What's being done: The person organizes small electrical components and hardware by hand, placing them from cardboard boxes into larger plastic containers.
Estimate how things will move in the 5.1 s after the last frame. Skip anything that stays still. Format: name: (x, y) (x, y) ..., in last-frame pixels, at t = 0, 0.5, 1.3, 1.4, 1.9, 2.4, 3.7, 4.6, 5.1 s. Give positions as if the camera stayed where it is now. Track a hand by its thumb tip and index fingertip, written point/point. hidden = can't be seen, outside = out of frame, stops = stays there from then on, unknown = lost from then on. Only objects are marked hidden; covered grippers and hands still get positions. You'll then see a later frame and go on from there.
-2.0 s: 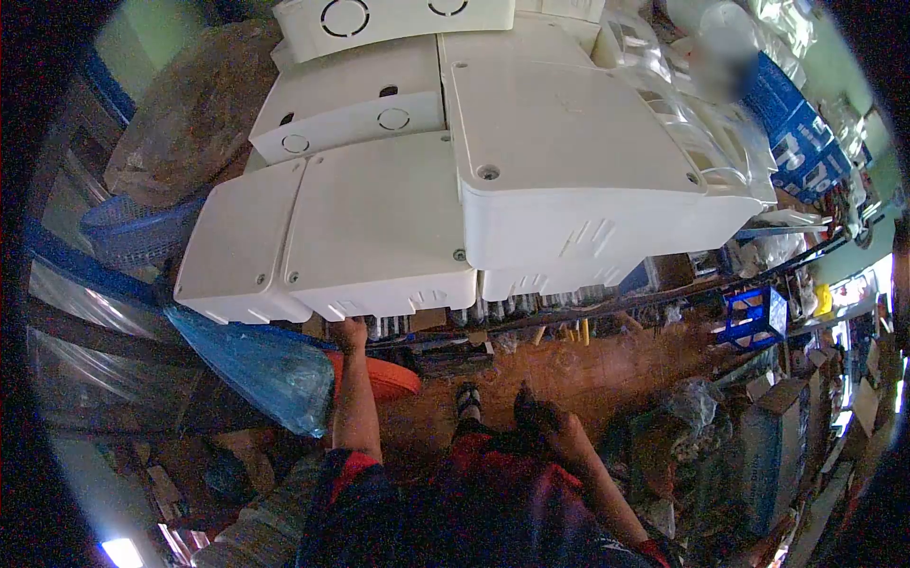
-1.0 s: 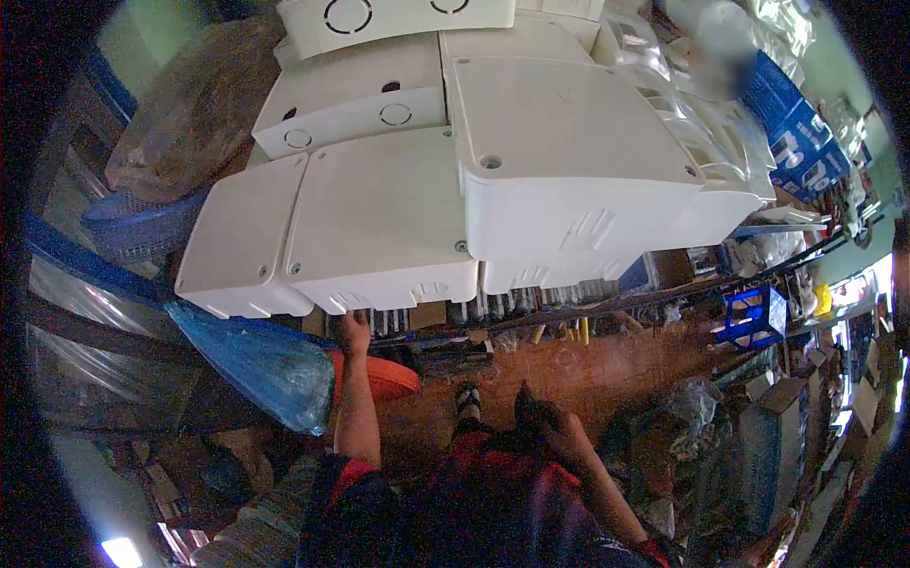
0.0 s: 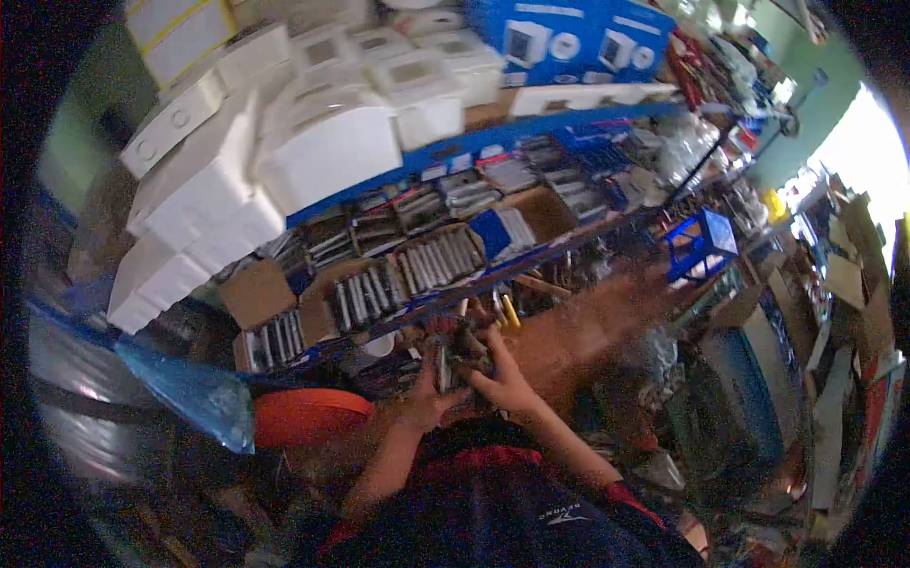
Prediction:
dark cleaning rag: (473, 345) (587, 331) (605, 356) (592, 362) (594, 365) (579, 357) (588, 346) (559, 365) (557, 374)
white socket plate in clear wrapper: (445, 366) (537, 355) (549, 373) (539, 378) (545, 392) (543, 408) (561, 401) (512, 367) (515, 367)
left hand: (470, 391)/(449, 342) (509, 381)/(506, 366) (508, 381)/(503, 372) (519, 388)/(508, 372) (499, 380)/(492, 355) (544, 386)/(544, 367) (562, 385)/(553, 370) (506, 358)/(476, 348) (510, 356)/(482, 337)
right hand: (473, 365)/(480, 331) (570, 340)/(582, 322) (585, 371)/(595, 351) (578, 377)/(588, 355) (585, 385)/(588, 348) (569, 375)/(570, 341) (586, 347)/(582, 339) (555, 386)/(555, 366) (566, 388)/(567, 369)

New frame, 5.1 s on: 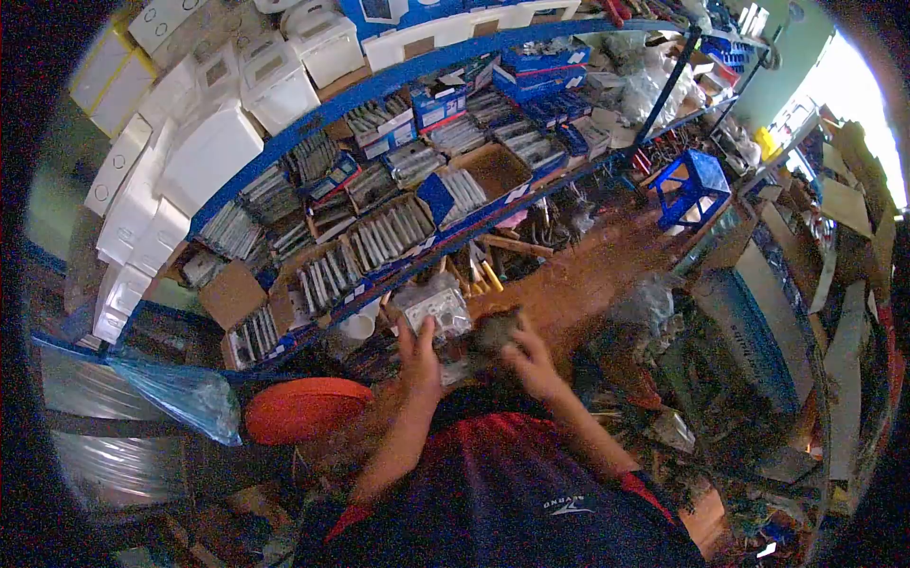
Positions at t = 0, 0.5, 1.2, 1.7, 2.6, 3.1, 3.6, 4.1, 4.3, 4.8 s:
dark cleaning rag: (493, 334) (463, 330) (513, 344) (496, 320) (509, 335) (509, 327) (491, 331) (514, 312) (494, 328) (501, 320)
white socket plate in clear wrapper: (441, 329) (452, 354) (427, 327) (471, 362) (476, 365) (471, 377) (468, 377) (463, 342) (443, 342) (455, 350)
left hand: (429, 317)/(407, 301) (444, 341)/(434, 315) (399, 308)/(401, 300) (466, 340)/(460, 315) (473, 376)/(468, 353) (461, 349)/(457, 338) (459, 342)/(448, 331) (453, 356)/(434, 335) (431, 352)/(420, 334) (452, 361)/(424, 333)
right hand: (503, 348)/(508, 327) (475, 334)/(484, 299) (522, 338)/(520, 321) (486, 319)/(499, 283) (492, 349)/(498, 326) (547, 301)/(505, 299) (491, 337)/(488, 320) (515, 318)/(516, 305) (498, 329)/(501, 307) (503, 315)/(504, 310)

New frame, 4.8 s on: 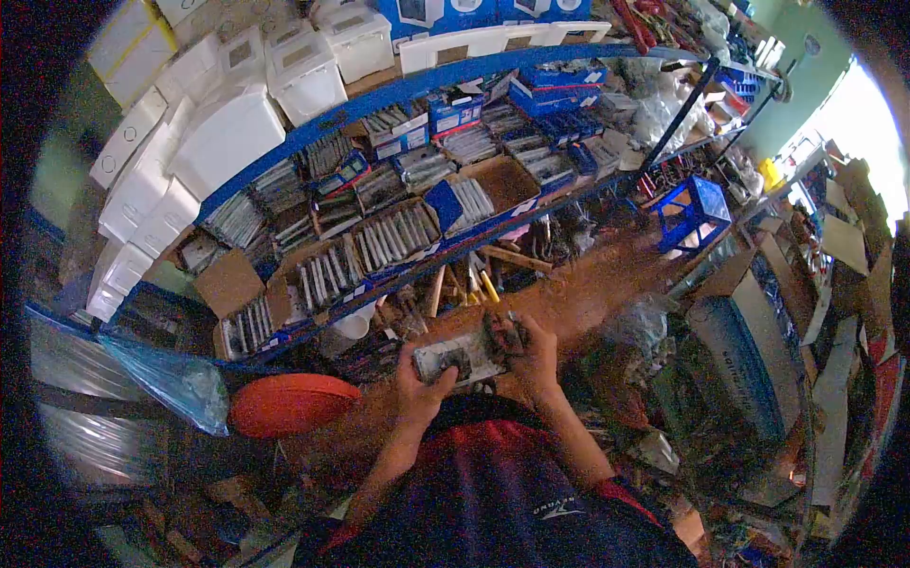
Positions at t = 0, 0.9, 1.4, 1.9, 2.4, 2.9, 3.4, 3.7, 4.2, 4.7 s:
dark cleaning rag: (505, 334) (503, 333) (501, 352) (546, 344) (496, 355) (531, 339) (487, 366) (516, 373) (441, 362) (502, 377)
white socket plate in clear wrapper: (458, 359) (455, 366) (461, 369) (451, 367) (462, 352) (458, 367) (466, 393) (457, 385) (455, 388) (447, 373)
left hand: (454, 371)/(428, 340) (450, 374)/(425, 351) (461, 376)/(439, 354) (445, 375)/(421, 353) (455, 371)/(426, 350) (458, 377)/(438, 353) (473, 403)/(457, 373) (458, 390)/(444, 367) (463, 393)/(449, 355) (450, 378)/(436, 356)
right hand: (507, 329)/(508, 323) (512, 334)/(519, 325) (521, 337)/(516, 329) (561, 323)/(564, 319) (500, 351)/(513, 340) (543, 336)/(555, 314) (481, 379)/(475, 352) (518, 377)/(511, 359) (461, 363)/(454, 338) (508, 383)/(493, 364)

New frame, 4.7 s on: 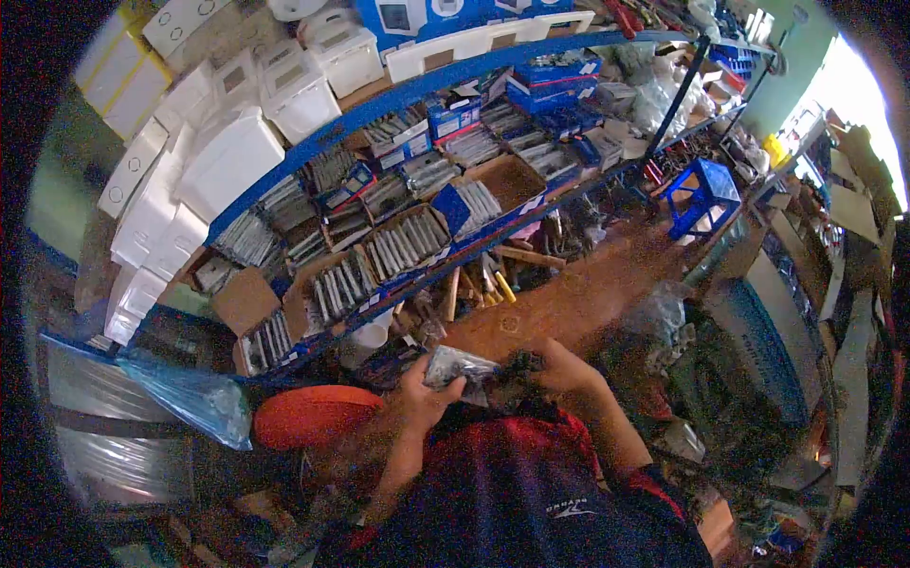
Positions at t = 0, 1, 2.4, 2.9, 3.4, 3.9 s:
dark cleaning rag: (518, 375) (491, 353) (504, 387) (472, 359) (494, 381) (520, 347)
white socket plate in clear wrapper: (462, 373) (458, 356) (451, 365) (434, 344) (439, 345) (453, 351)
left hand: (465, 379)/(450, 358) (461, 368)/(439, 348) (449, 358)/(435, 343) (430, 345)/(417, 334) (429, 342)/(423, 327) (459, 358)/(440, 328)
right hand: (524, 381)/(508, 362) (503, 364)/(494, 326) (515, 392)/(502, 352) (470, 390)/(464, 361) (480, 399)/(468, 381) (535, 320)/(528, 321)

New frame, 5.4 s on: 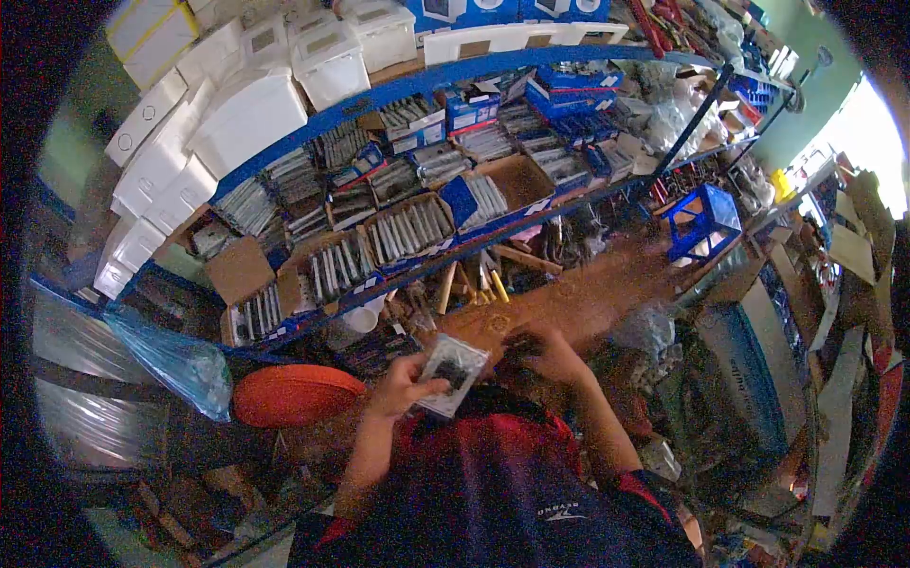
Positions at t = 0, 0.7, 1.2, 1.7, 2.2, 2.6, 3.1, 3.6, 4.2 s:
dark cleaning rag: (518, 359) (485, 360) (478, 341) (433, 377) (364, 373) (331, 331) (300, 341) (292, 331) hidden
white socket plate in clear wrapper: (451, 375) (450, 362) (449, 359) (428, 372) (377, 390) (298, 326) (298, 333) (293, 331) hidden
left hand: (450, 386)/(452, 367) (445, 369)/(442, 345) (446, 364)/(438, 337) (395, 366)/(397, 344) (349, 374)/(353, 352) (298, 363)/(293, 344) (288, 360)/(293, 343) (250, 327)/(244, 329) (252, 333)/(242, 331)
right hand: (522, 358)/(510, 342) (493, 359)/(480, 336) (493, 328)/(488, 303) (447, 368)/(439, 355) (377, 367)/(366, 350) (334, 329)/(338, 299) (307, 332)/(308, 329) (299, 325)/(305, 315) (279, 312)/(282, 301)

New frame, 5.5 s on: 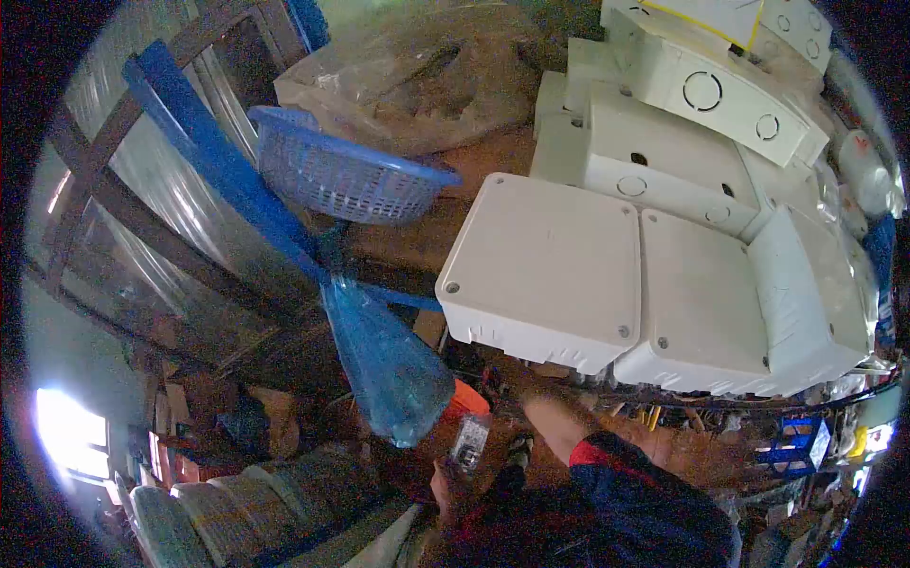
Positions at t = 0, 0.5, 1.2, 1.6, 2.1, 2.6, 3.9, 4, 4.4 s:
dark cleaning rag: (496, 381) (566, 452) (692, 517) (682, 539) (668, 560) (694, 551) (666, 481) (671, 484) (675, 483)
white socket plate in clear wrapper: (468, 444) (515, 444) (656, 515) (662, 544) (678, 534) (671, 537) (651, 515) (629, 506) (638, 484)
left hand: (450, 463)/(437, 456) (474, 454)/(491, 447) (644, 503)/(664, 495) (660, 534)/(672, 528) (672, 528)/(686, 522) (665, 530)/(677, 522) (658, 495)/(658, 483) (638, 481)/(640, 471) (632, 456)/(647, 469)
right hand: (472, 322)/(483, 308) (571, 446)/(580, 425) (706, 512)/(701, 499) (665, 562)/(680, 550) outside outside/(687, 563) (656, 497)/(669, 474) (669, 496)/(681, 473) (703, 468)/(697, 462)

